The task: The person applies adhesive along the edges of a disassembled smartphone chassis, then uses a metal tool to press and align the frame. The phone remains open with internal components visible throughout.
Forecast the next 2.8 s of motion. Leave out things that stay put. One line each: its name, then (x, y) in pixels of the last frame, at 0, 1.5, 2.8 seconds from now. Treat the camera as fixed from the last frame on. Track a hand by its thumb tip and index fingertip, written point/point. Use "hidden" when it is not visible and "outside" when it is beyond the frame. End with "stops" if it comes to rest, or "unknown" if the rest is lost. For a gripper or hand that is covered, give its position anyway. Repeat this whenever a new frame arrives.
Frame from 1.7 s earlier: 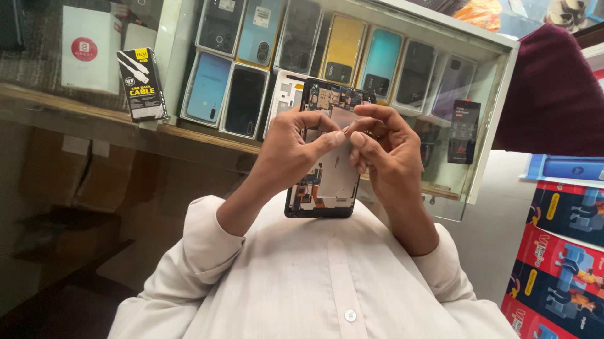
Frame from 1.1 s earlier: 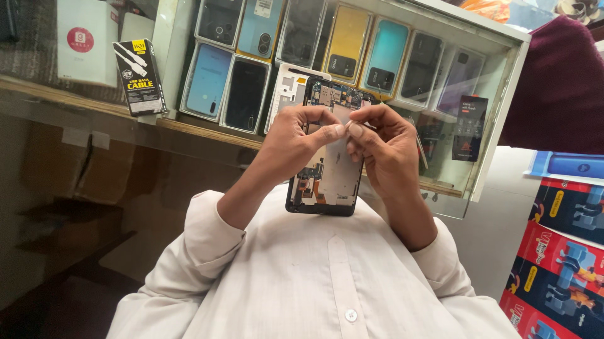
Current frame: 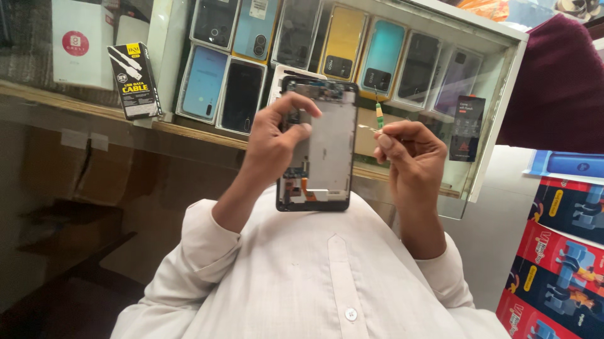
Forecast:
opened black phone chassis: (317, 144) (369, 163) (378, 293)
left hand: (308, 128)/(318, 114) (356, 159)/(390, 149) (374, 316)/(417, 287)
right hand: (387, 138)/(389, 132) (435, 153)/(420, 142) (375, 338)/(377, 333)

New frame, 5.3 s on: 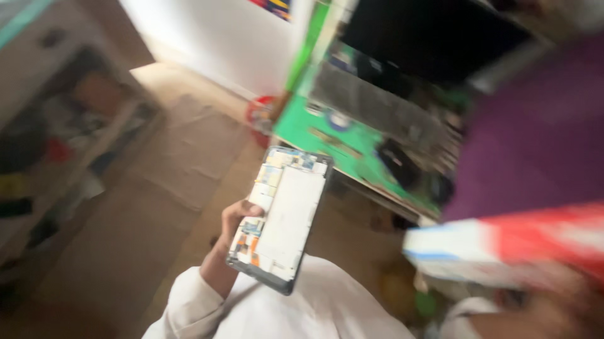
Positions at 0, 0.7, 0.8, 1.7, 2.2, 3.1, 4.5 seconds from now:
opened black phone chassis: (280, 218) (13, 210) outside outside outside outside outside
red and white HST999 adhesive box: hidden (37, 172) (9, 174) outside outside outside outside
left hand: (255, 214)/(269, 196) outside/(12, 204) outside outside outside outside outside

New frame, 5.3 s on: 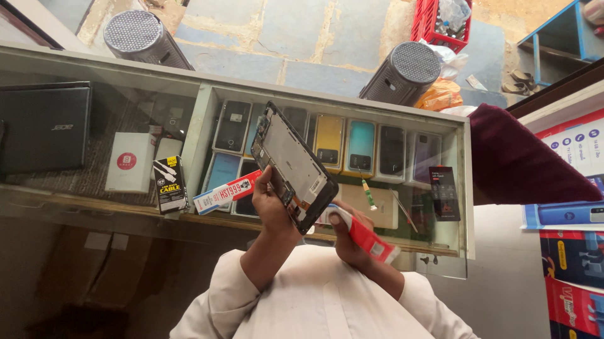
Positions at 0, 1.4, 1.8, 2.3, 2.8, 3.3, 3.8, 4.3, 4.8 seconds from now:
opened black phone chassis: (293, 168) (228, 160) (292, 194) (293, 200) (316, 219) (326, 226) (323, 223) (325, 220) (325, 219)
red and white adhesive tube: (361, 233) (410, 199) (413, 215) (378, 210) (406, 200) (426, 219) (409, 246) (401, 247) (395, 246)
left hand: (267, 168)/(289, 156) (198, 174)/(212, 157) (268, 196)/(295, 187) (248, 186)/(312, 170) (301, 209)/(324, 188) (329, 232)/(323, 189) (333, 233)/(317, 191) (338, 233)/(315, 189) (339, 232)/(314, 187)
right hand: (334, 216)/(330, 201) (407, 194)/(388, 184) (399, 209)/(379, 188) (370, 205)/(344, 199) (415, 193)/(378, 188) (398, 212)/(369, 196) (373, 220)/(355, 197) (366, 216)/(351, 197) (361, 213)/(351, 195)

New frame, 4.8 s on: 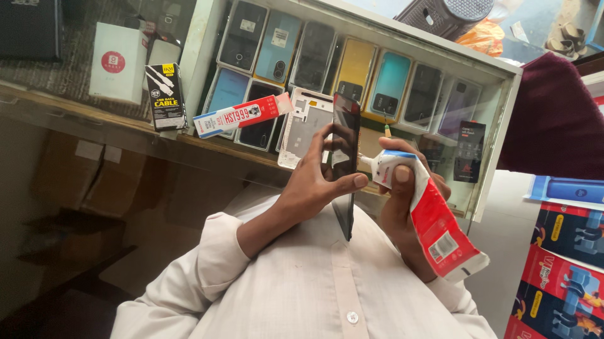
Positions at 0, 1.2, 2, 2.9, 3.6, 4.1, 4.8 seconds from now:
red and white adhesive tube: (429, 209) (425, 216) (422, 220) (424, 218) (423, 218) (422, 224) (420, 224)

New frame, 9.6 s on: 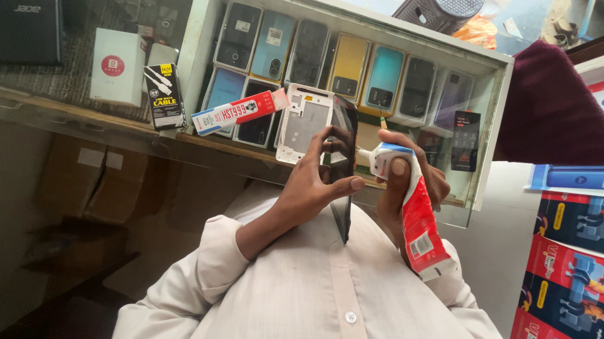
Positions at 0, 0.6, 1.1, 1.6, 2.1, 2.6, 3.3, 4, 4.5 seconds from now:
red and white adhesive tube: (417, 205) (418, 207) (417, 206) (419, 205) (438, 194) (427, 202) (423, 199) stops
right hand: (400, 155)/(388, 132) (401, 155)/(388, 133) (398, 156)/(387, 133) (403, 155)/(390, 131) (420, 145)/(405, 123) (409, 150)/(394, 127) (407, 148)/(392, 127) stops

